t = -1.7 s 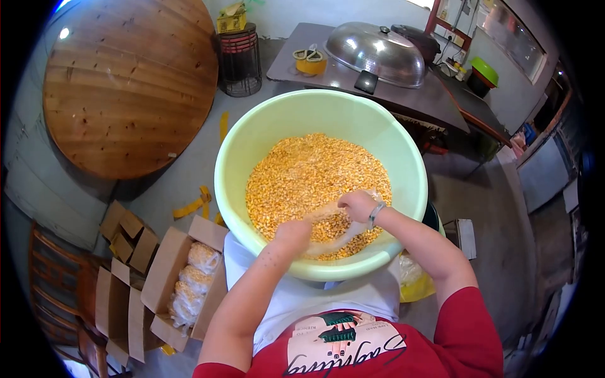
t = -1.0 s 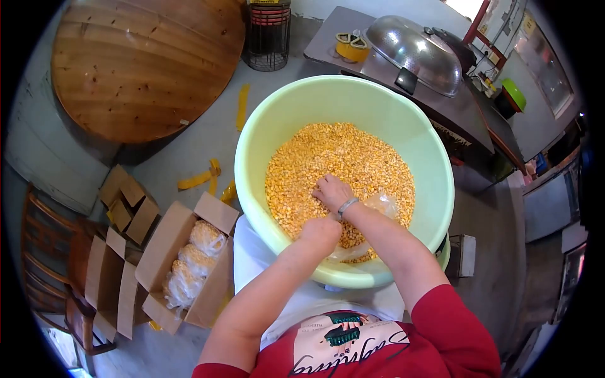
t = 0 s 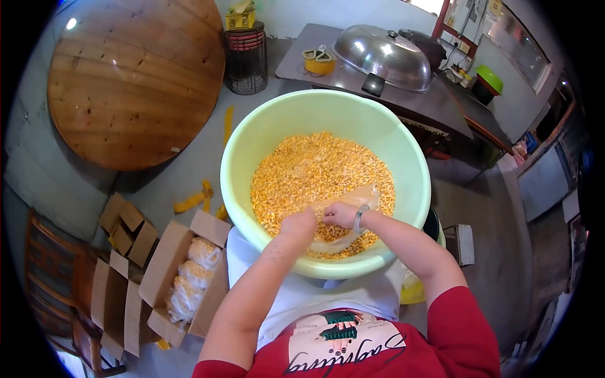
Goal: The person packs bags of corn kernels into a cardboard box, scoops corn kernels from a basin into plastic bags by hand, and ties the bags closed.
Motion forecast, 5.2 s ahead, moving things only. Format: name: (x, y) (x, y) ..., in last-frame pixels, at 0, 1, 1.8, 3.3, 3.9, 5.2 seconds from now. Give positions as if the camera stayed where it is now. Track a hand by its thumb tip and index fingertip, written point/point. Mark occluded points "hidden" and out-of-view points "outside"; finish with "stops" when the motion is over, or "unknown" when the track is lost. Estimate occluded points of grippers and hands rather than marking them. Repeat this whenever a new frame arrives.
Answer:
left hand: (307, 228)/(306, 218) (310, 233)/(310, 227) (311, 234)/(311, 234) (309, 232)/(309, 218) (311, 226)/(314, 217) (295, 212)/(290, 207)
right hand: (321, 222)/(328, 226) (329, 212)/(325, 214) (291, 202)/(296, 198) (322, 218)/(326, 218) (361, 204)/(373, 170) (390, 174)/(379, 190)

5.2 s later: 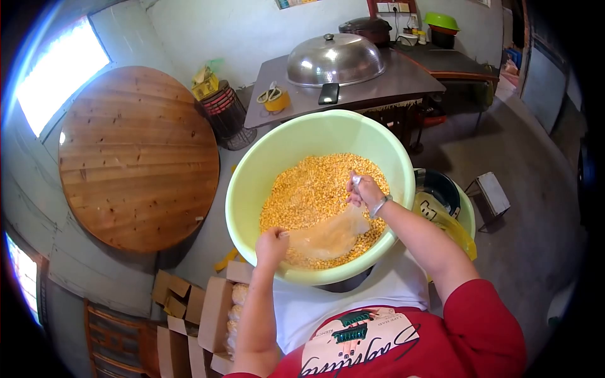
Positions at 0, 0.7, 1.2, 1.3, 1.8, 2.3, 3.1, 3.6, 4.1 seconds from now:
left hand: (287, 236)/(283, 234) (279, 205)/(283, 207) (322, 211)/(317, 204) (322, 210)/(321, 208) (296, 206)/(303, 207) (299, 203)/(299, 205) (330, 223)/(330, 213) (312, 214)/(316, 208) (308, 214)/(313, 210)
right hand: (353, 171)/(350, 190) (339, 187)/(342, 203) (327, 208)/(323, 202) (319, 209)/(313, 202) (314, 200)/(312, 207) (316, 225)/(318, 219) (312, 195)/(315, 211) (313, 196)/(315, 207) (315, 204)/(315, 210)

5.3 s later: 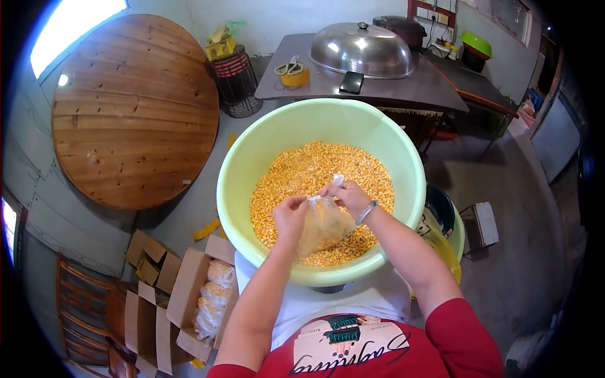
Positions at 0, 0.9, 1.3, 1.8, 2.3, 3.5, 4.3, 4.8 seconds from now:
clear plastic bag of corn kernels: (323, 223) (322, 228) (323, 233) (330, 228) (331, 235) (260, 195) (192, 323) (199, 324)
left hand: (306, 202)/(305, 200) (299, 203)/(297, 200) (315, 205)/(311, 198) (324, 225)/(315, 220) (328, 233)/(325, 228) (243, 175)/(248, 177) (180, 318)/(182, 320) (189, 326)/(190, 329)
right hand: (327, 185)/(323, 195) (326, 197)/(326, 204) (317, 207)/(320, 212) (324, 195)/(329, 204) (317, 206)/(324, 213) (339, 212)/(341, 213) (340, 219)/(341, 220) (338, 221)/(339, 222)

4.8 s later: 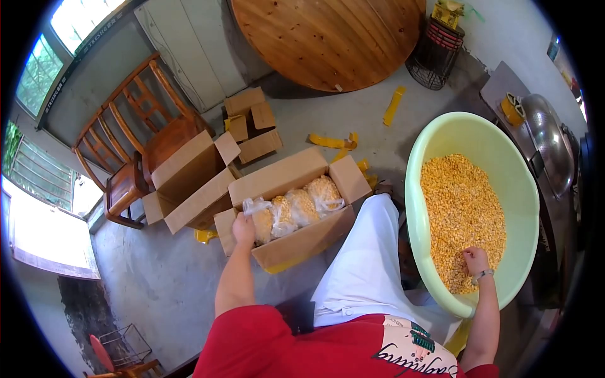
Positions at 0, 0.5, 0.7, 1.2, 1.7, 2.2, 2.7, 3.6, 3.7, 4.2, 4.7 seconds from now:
clear plastic bag of corn kernels: (261, 221) (259, 223) (259, 222) (258, 220) (259, 220) (261, 226) (260, 219) (261, 224) (262, 224) (276, 232) (276, 232)
left hand: (249, 215)/(246, 218) (255, 226)/(246, 226) (253, 232)/(240, 223) (259, 233)/(256, 225) (258, 233)/(255, 222) (260, 217)/(261, 210) (261, 238)/(260, 237) (259, 221)/(258, 216) (254, 221)/(253, 216) (307, 206)/(305, 195) (482, 305)/(496, 294)
right hand: (465, 254)/(463, 255) (466, 254)/(463, 255) (465, 255)/(463, 255) (464, 257)/(462, 258) (464, 256)/(462, 256) (465, 255)/(463, 256) (465, 254)/(463, 255) (464, 254)/(463, 255) (464, 253)/(463, 254) (487, 250)/(483, 250) (511, 318)/(510, 316)

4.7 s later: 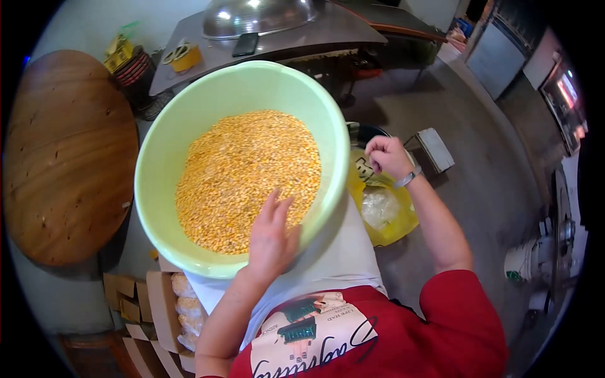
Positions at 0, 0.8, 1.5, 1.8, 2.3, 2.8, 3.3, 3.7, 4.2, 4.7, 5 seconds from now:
empty clear plastic bag: hidden (378, 206) (379, 208) (382, 208) (395, 190) (309, 154) (227, 187) (206, 204) (223, 188) (237, 213) (234, 209)
left hand: (294, 227)/(291, 203) (314, 218)/(310, 205) (313, 220)/(309, 209) (312, 222)/(308, 213) (310, 227)/(304, 217) (298, 225)/(270, 191) (186, 195)/(194, 195) (186, 196)/(194, 192) (220, 194)/(210, 192) (220, 206)/(215, 195) (201, 210)/(201, 208)
right hand: (373, 153)/(369, 155) (374, 229)/(371, 224) (387, 220)/(386, 222) (402, 212)/(400, 213) (425, 171)/(423, 167) (316, 112)/(308, 115) (249, 133)/(247, 135) (211, 210)/(197, 191) (233, 173)/(226, 171) (228, 194)/(224, 190) (235, 189)/(231, 182)

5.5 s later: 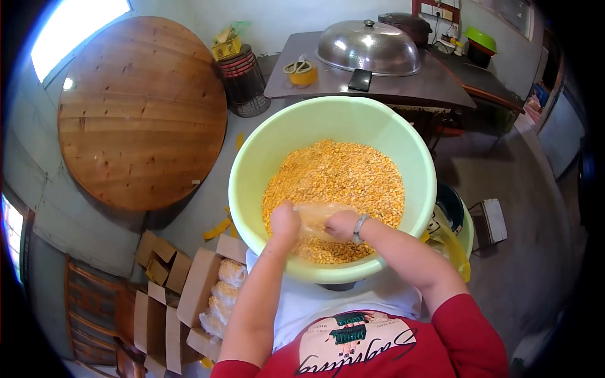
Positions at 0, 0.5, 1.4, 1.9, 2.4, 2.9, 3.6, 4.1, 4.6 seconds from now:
left hand: (292, 212)/(291, 209) (289, 208)/(286, 203) (298, 223)/(294, 219) (294, 219)/(292, 219) (302, 216)/(294, 214) (302, 215)/(296, 213) (300, 206)/(297, 204) (300, 204)/(294, 207) (300, 211)/(293, 213)
right hand: (328, 230)/(327, 230) (324, 220)/(313, 216) (334, 222)/(327, 202) (335, 236)/(325, 235) (331, 226)/(326, 223) (420, 188)/(431, 163) (425, 201)/(440, 177) (364, 211)/(359, 204) (344, 171)/(343, 169)

